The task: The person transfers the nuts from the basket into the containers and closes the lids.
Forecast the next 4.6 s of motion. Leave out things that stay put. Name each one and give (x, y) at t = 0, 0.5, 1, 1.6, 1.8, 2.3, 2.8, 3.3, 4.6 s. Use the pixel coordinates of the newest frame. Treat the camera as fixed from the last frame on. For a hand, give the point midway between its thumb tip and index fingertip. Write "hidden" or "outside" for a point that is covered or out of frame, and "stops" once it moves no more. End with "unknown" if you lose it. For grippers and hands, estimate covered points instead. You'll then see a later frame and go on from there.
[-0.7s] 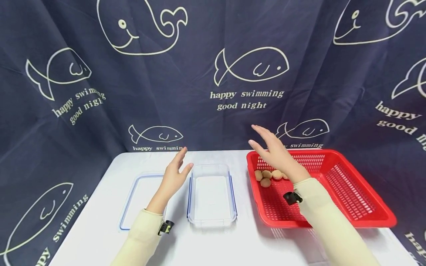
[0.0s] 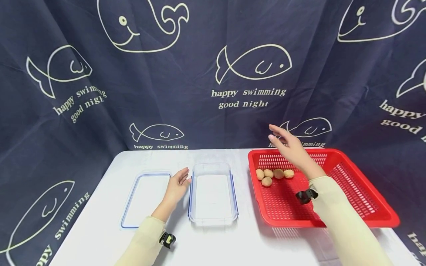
left hand: (193, 174) (195, 181) stops
right hand: (274, 132) (287, 134) (293, 143) (297, 155) (298, 160) (297, 168) (296, 173) (296, 175) (296, 169)

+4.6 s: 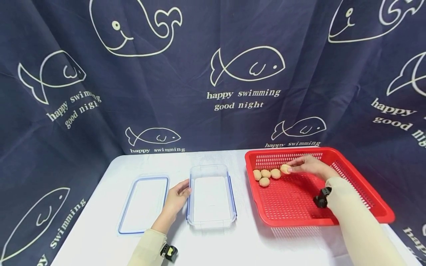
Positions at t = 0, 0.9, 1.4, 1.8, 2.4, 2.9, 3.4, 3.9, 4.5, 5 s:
tan walnut: (286, 169) (273, 156) (257, 154) (241, 156) (215, 170) (204, 185) (201, 197) (199, 203) (200, 206) (200, 207)
right hand: (292, 168) (279, 156) (264, 154) (247, 157) (220, 171) (209, 186) (205, 197) (203, 203) stops

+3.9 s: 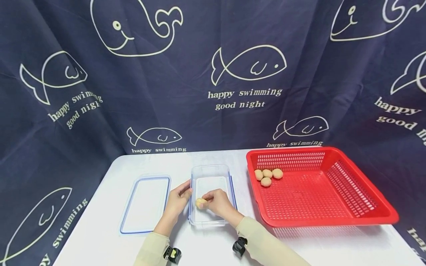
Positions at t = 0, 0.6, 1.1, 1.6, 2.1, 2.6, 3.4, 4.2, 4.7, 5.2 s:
right hand: (204, 203) (204, 204) (205, 203) (204, 188) (204, 168) (224, 145) (259, 136) (279, 143) (283, 149) (283, 158)

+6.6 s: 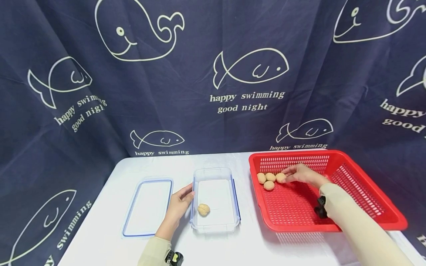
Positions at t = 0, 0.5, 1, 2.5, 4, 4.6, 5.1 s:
tan walnut: (281, 177) (281, 178) (282, 175) (271, 156) (229, 148) (211, 150) (202, 159)
right hand: (286, 178) (286, 179) (288, 175) (279, 156) (235, 149) (216, 151) (207, 161)

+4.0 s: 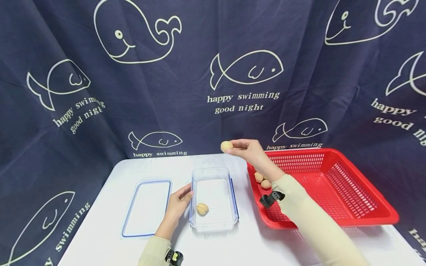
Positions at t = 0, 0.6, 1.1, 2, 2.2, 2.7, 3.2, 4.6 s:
tan walnut: (226, 147) (209, 150) (200, 159) (199, 173) (199, 176) (200, 180) stops
right hand: (232, 148) (214, 151) (205, 161) (204, 174) (204, 177) (205, 181) (205, 184) (217, 150)

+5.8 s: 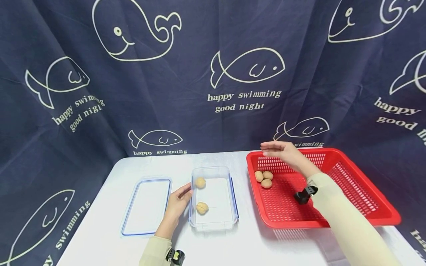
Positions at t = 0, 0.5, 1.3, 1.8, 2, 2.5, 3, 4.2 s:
tan walnut: (268, 175) (268, 175) (268, 175) (268, 176) (268, 176) (269, 174) (270, 169) (259, 156)
right hand: (268, 150) (271, 161) (275, 173) (274, 177) (274, 177) (276, 175) (277, 169) (265, 157)

